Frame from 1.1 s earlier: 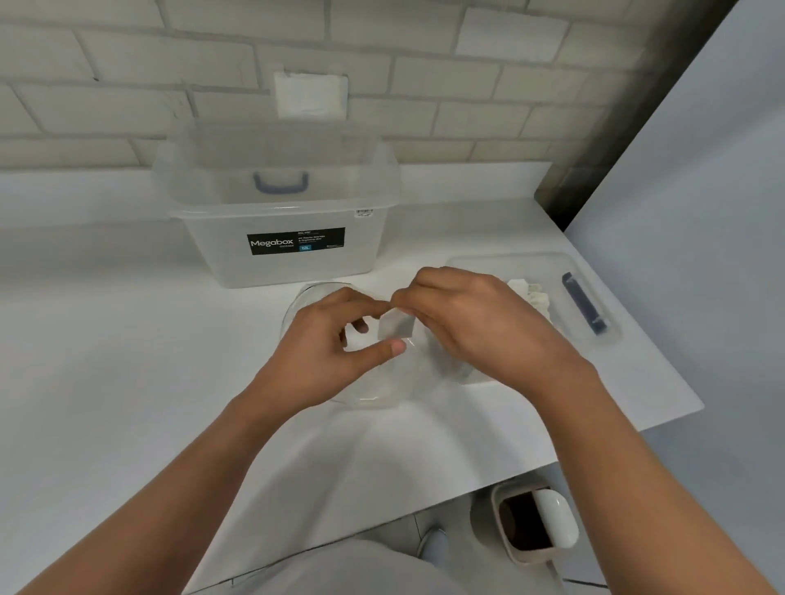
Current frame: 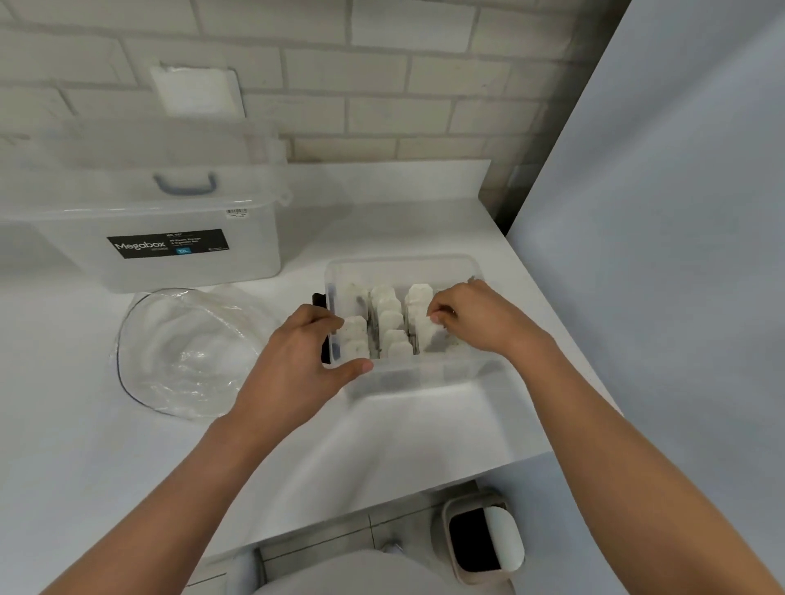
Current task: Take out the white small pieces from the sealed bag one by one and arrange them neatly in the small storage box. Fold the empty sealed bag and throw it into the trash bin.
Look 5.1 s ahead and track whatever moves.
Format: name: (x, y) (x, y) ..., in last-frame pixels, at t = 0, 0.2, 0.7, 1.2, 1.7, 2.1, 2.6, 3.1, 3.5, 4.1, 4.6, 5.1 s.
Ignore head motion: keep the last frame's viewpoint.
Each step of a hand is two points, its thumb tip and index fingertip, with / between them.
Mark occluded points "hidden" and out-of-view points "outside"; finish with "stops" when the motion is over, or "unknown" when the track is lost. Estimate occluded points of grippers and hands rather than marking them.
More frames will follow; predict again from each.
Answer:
small clear storage box: (408, 325) (408, 325) (408, 325) (409, 322) (388, 257) (372, 212) (371, 204) (383, 204) stops
clear zip-seal plastic bag: (196, 351) (196, 351) (196, 351) (196, 351) (196, 351) (196, 351) (196, 351) (196, 351) (196, 351) (207, 378) (213, 407) (355, 419)
left hand: (369, 361)/(341, 319) (369, 360)/(339, 322) (369, 361)/(339, 323) (372, 361)/(340, 320) (354, 277)/(328, 266) (343, 212)/(319, 195) (342, 198)/(320, 186) (288, 247)/(304, 224) (101, 429)/(80, 318) (193, 389)/(205, 330) (214, 380)/(228, 343) (368, 419)/(377, 396)
right hand: (447, 311)/(435, 323) (447, 318)/(439, 327) (454, 304)/(455, 311) (462, 356)/(495, 298) (429, 270)/(461, 228) (408, 209)/(437, 179) (405, 199)/(436, 171) (374, 317)/(382, 273) (276, 403)/(245, 357) (238, 388)/(280, 342) (230, 377)/(255, 371) (374, 455)/(383, 418)

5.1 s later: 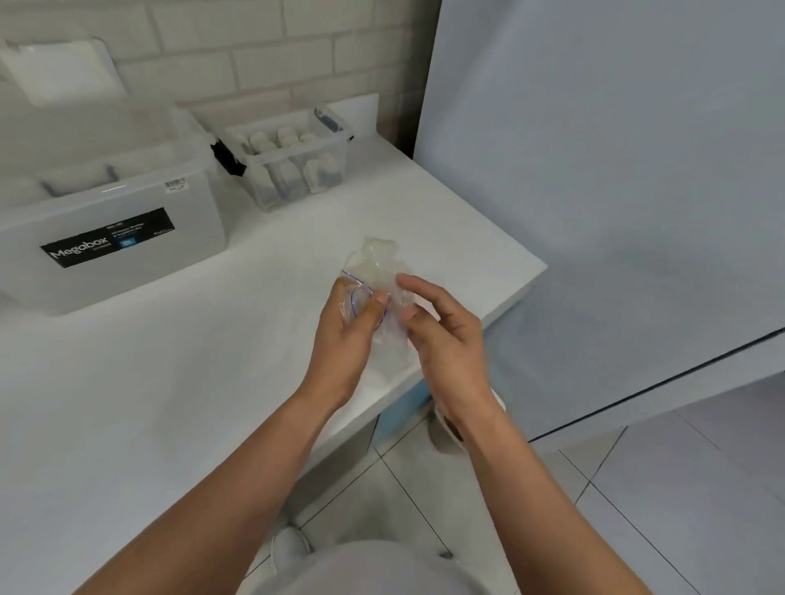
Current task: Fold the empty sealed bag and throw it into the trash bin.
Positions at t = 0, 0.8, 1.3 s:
clear zip-seal plastic bag: (378, 294) (546, 406) (464, 412)
left hand: (386, 293)/(384, 277) (516, 398)/(506, 392) (444, 442)/(458, 420)
right hand: (403, 311)/(400, 282) (556, 412)/(566, 399) (473, 431)/(472, 424)

